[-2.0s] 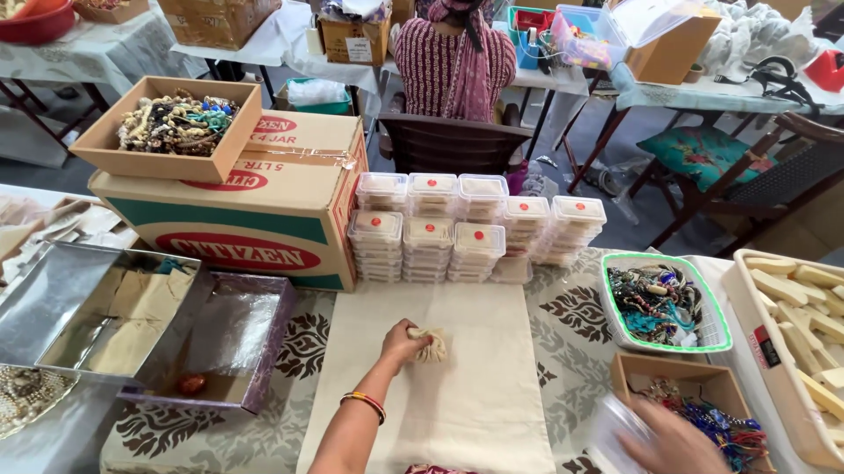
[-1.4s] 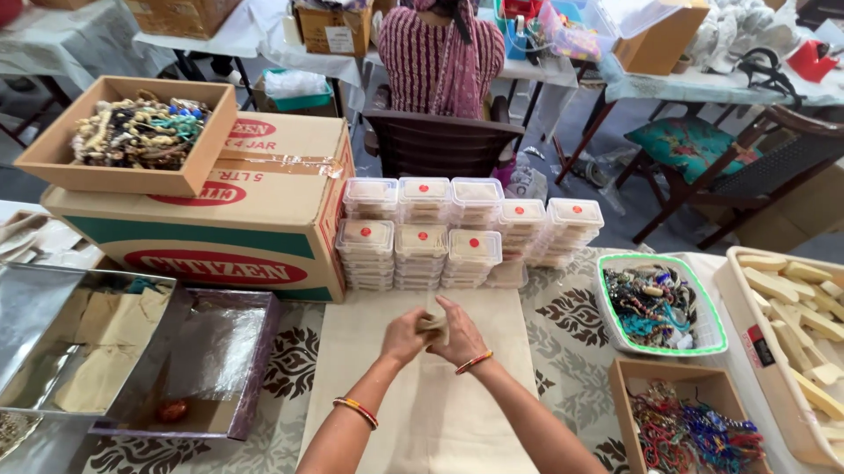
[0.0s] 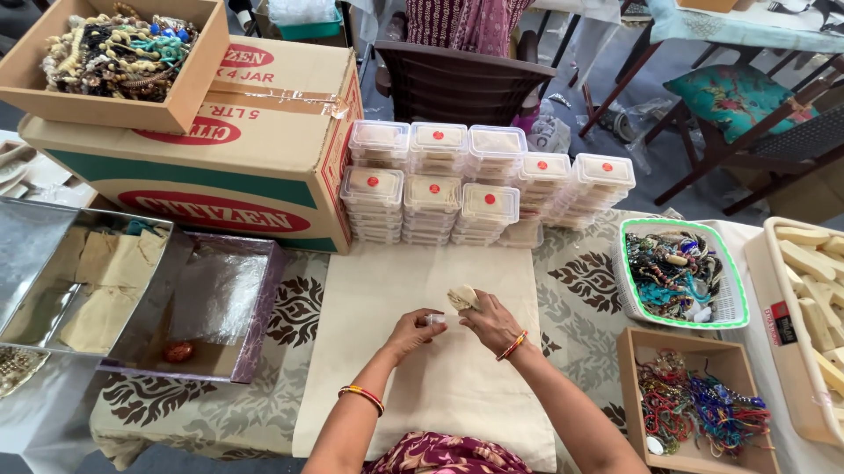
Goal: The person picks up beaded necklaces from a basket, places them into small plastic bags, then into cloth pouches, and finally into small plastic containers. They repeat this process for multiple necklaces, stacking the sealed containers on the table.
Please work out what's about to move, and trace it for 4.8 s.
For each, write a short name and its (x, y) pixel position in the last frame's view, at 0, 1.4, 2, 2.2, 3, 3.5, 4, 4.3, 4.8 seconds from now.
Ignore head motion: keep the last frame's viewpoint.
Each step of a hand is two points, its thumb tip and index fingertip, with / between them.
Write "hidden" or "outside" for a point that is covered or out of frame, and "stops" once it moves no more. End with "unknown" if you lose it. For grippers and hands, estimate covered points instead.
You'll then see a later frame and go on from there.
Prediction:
beige cloth pouch: (463, 299) (435, 330) (440, 331) (444, 329) (445, 326) (444, 327) hidden hidden hidden
small clear plastic container with red sticker: (439, 320) (435, 338) (442, 339) (445, 336) (446, 331) (445, 331) (449, 327) (448, 327) (450, 335)
left hand: (444, 326)/(442, 317) (439, 352)/(442, 308) (439, 345)/(444, 316) (438, 342)/(437, 313) (437, 342)/(433, 315) (436, 333)/(432, 317) (430, 339)/(439, 326) (430, 339)/(432, 329) (436, 341)/(440, 317)
right hand: (462, 325)/(461, 313) (450, 342)/(437, 332) (450, 346)/(447, 337) (450, 344)/(457, 327) (455, 339)/(457, 324) (457, 330)/(453, 296) (458, 337)/(460, 316) (465, 333)/(459, 317) (455, 351)/(459, 317)

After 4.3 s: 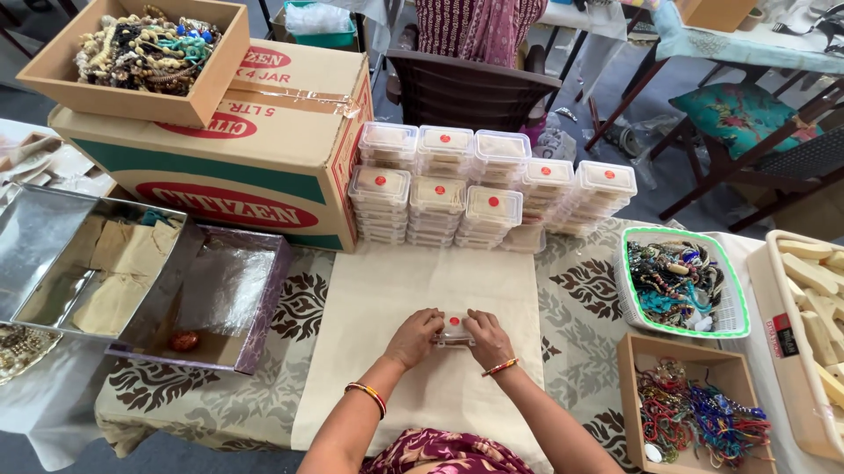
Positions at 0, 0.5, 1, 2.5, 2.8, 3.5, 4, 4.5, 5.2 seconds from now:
small clear plastic container with red sticker: (454, 329) (455, 337) (453, 338) (450, 352) (454, 346) (452, 344) (452, 345) (448, 337) (450, 323)
left hand: (435, 340)/(438, 330) (442, 342)/(446, 318) (444, 345)/(444, 324) (443, 340)/(444, 334) (444, 339)/(441, 322) (444, 343)/(444, 323) (444, 343)/(444, 331) (442, 329)/(440, 323) (443, 319)/(442, 310)
right hand: (471, 336)/(465, 319) (460, 353)/(465, 319) (464, 348)/(467, 327) (464, 351)/(460, 335) (468, 347)/(471, 323) (465, 349)/(468, 320) (463, 349)/(466, 319) (464, 334)/(459, 320) (465, 324)/(468, 301)

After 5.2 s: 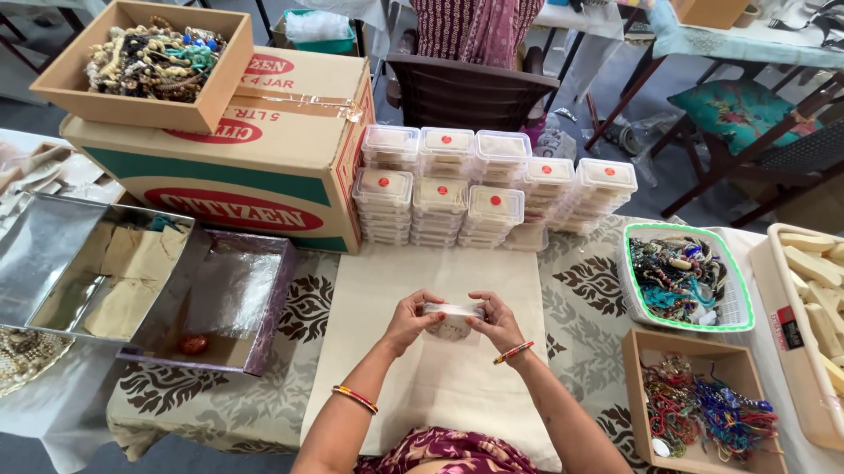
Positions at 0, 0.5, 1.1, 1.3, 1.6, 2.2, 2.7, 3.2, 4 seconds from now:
small clear plastic container with red sticker: (452, 319) (461, 307) (465, 302) (463, 297) (467, 295) (470, 299) (471, 297) (470, 299) (550, 239)
left hand: (446, 314)/(444, 306) (451, 307)/(450, 290) (454, 301)/(454, 277) (452, 300)/(451, 272) (456, 309)/(454, 273) (458, 308)/(462, 283) (460, 313)/(462, 282) (460, 307)/(463, 286) (407, 362)/(409, 310)
right hand: (467, 319)/(470, 296) (474, 316)/(477, 288) (477, 307)/(482, 272) (476, 307)/(486, 266) (482, 311)/(496, 264) (484, 313)/(504, 262) (483, 315)/(502, 263) (485, 312)/(491, 291) (562, 258)/(561, 244)

